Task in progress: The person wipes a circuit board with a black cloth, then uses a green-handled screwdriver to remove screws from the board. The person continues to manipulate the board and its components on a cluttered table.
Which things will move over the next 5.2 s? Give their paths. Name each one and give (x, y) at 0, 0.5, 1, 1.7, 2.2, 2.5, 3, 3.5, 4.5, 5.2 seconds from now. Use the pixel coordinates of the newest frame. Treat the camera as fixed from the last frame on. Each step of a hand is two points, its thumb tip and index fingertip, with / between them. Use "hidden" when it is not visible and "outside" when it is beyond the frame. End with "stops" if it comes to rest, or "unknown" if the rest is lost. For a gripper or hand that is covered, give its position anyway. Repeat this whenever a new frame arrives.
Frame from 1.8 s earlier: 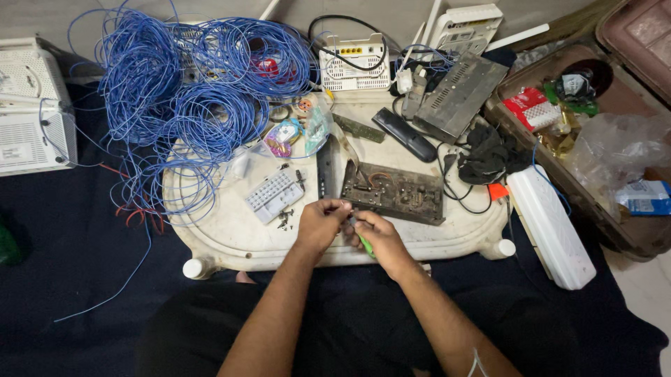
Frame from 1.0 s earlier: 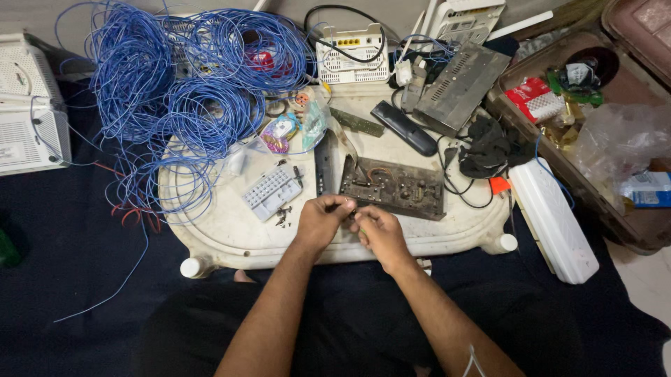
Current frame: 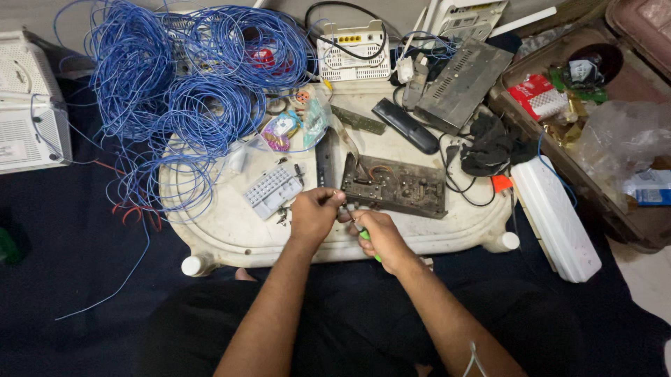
green-handled screwdriver: (360, 229) (360, 229) (360, 226) (355, 214) (356, 213) (359, 215) (355, 216) (357, 224) (358, 218) (350, 194)
left hand: (341, 196)/(339, 196) (339, 192)/(341, 195) (343, 205)/(347, 202) (349, 210)/(350, 202) (346, 206)/(347, 201) (347, 206)/(350, 202) (345, 204)/(348, 200) (344, 197)/(347, 202) (342, 197)/(344, 200) (331, 185)/(337, 194)
right hand: (361, 218)/(343, 219) (360, 218)/(344, 221) (360, 217)/(349, 222) (359, 217)/(352, 215) (357, 216)/(355, 206) (357, 218)/(356, 205) (357, 217)/(352, 211) (355, 211)/(347, 213) (362, 212)/(358, 204) (374, 197)/(370, 199)

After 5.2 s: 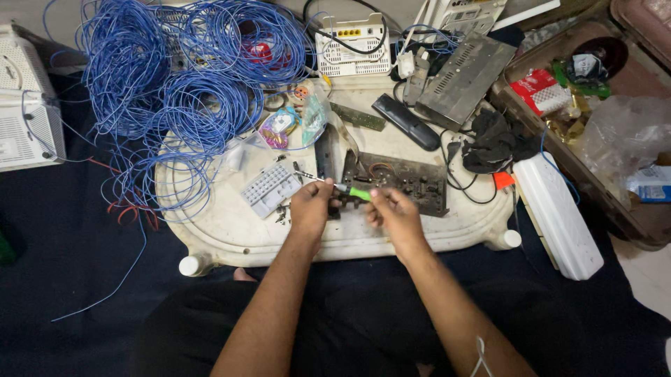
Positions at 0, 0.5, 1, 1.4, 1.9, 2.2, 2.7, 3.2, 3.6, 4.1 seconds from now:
green-handled screwdriver: (349, 191) (348, 191) (350, 193) (352, 190) (370, 191) (363, 201) stops
left hand: (330, 181)/(337, 191) (332, 179)/(335, 184) (340, 183)/(341, 183) (342, 186)/(342, 178) (320, 172)/(322, 168) (323, 172)/(327, 167) (339, 183)/(342, 181) (348, 189)/(352, 187) stops
right hand: (374, 194)/(370, 196) (364, 204)/(363, 194) (362, 206)/(363, 198) (364, 203)/(362, 196) (383, 193)/(378, 188) (371, 204)/(365, 195) (361, 209)/(360, 205) stops

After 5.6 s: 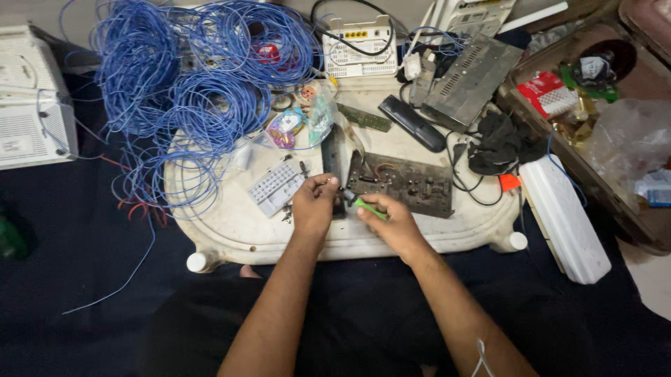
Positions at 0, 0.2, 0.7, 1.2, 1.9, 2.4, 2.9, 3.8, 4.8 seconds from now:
green-handled screwdriver: (358, 202) (350, 209) (340, 219) (339, 221) (367, 212) (373, 213) stops
left hand: (336, 180)/(334, 177) (313, 197)/(307, 188) (294, 227)/(290, 228) (295, 213)/(293, 216) (332, 194)/(333, 194) (339, 195)/(344, 189) (341, 196)/(342, 185) (339, 188)/(340, 182) (340, 189)/(339, 183)
right hand: (361, 212)/(359, 202) (349, 216)/(348, 206) (344, 228)/(343, 211) (343, 229)/(342, 214) (367, 220)/(367, 207) (376, 222)/(376, 209) stops

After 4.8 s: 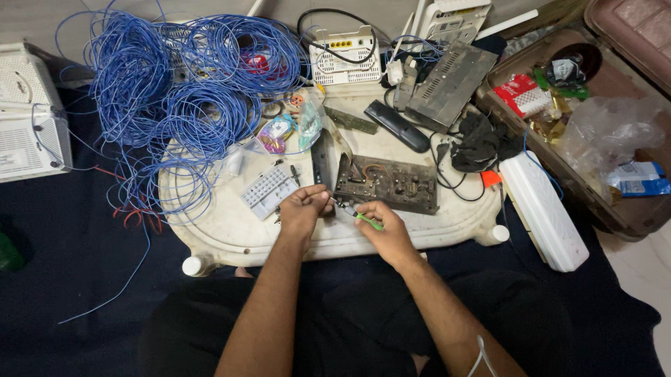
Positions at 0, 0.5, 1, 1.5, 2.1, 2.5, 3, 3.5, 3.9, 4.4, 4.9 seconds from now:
green-handled screwdriver: (358, 215) (356, 222) (359, 220) (358, 220) (390, 210) (403, 208) (386, 217) (385, 216) (388, 215) stops
long black front panel: (322, 169) (322, 169) (322, 169) (322, 169) (322, 169) (322, 169) (323, 171) (315, 174) (311, 181) stops
left hand: (326, 195)/(324, 189) (332, 195)/(330, 189) (341, 198)/(338, 185) (337, 195)/(338, 185) (347, 207)/(351, 189) (362, 213)/(374, 189) (362, 204)/(363, 184) (364, 197)/(362, 178) stops
right hand: (357, 223)/(358, 212) (362, 216)/(356, 223) (363, 214)/(358, 218) (361, 215)/(357, 218) (396, 205)/(391, 207) (409, 204)/(404, 208) (391, 214)/(387, 219) (390, 214)/(385, 217) (391, 214)/(387, 215) stops

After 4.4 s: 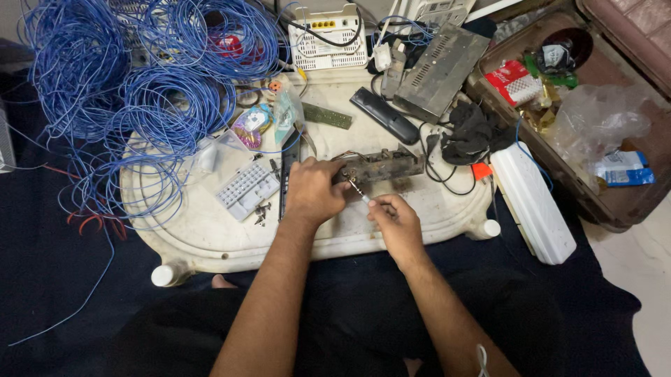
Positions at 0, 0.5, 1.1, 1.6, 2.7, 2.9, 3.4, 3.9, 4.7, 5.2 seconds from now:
green-handled screwdriver: (370, 203) (373, 202) (376, 201) (376, 201) (375, 190) (369, 183) (372, 184) (367, 182) (369, 182) (374, 178)
right hand: (372, 205)/(371, 204) (373, 204)/(373, 203) (372, 201)/(380, 198) (371, 199)/(382, 197) (378, 201)/(378, 185) (376, 195)/(383, 180) (380, 191)/(385, 181) (376, 191)/(379, 171) (369, 188)/(380, 176) (375, 178)/(396, 162)

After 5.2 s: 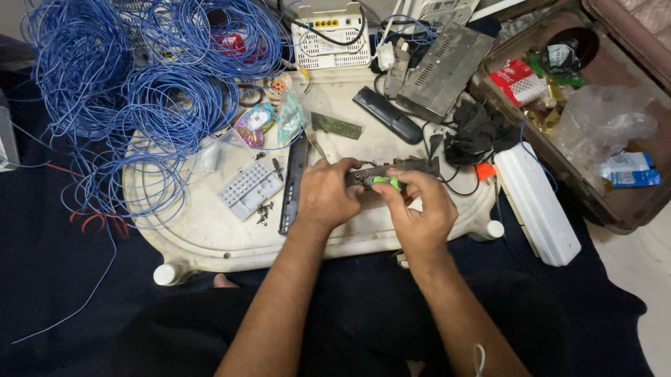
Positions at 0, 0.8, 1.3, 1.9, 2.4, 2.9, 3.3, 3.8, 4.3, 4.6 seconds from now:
green-handled screwdriver: (379, 180) (381, 169) (380, 169) (376, 166) (387, 162) (377, 158) (373, 152) (378, 147) stops
right hand: (380, 180)/(401, 164) (392, 168)/(403, 155) (380, 165)/(401, 156) (373, 169)/(386, 154) (413, 152)/(414, 131) (382, 141)/(386, 128) (376, 139)/(375, 114) (364, 143)/(374, 125) (385, 136)/(382, 111) (379, 128)/(385, 107)

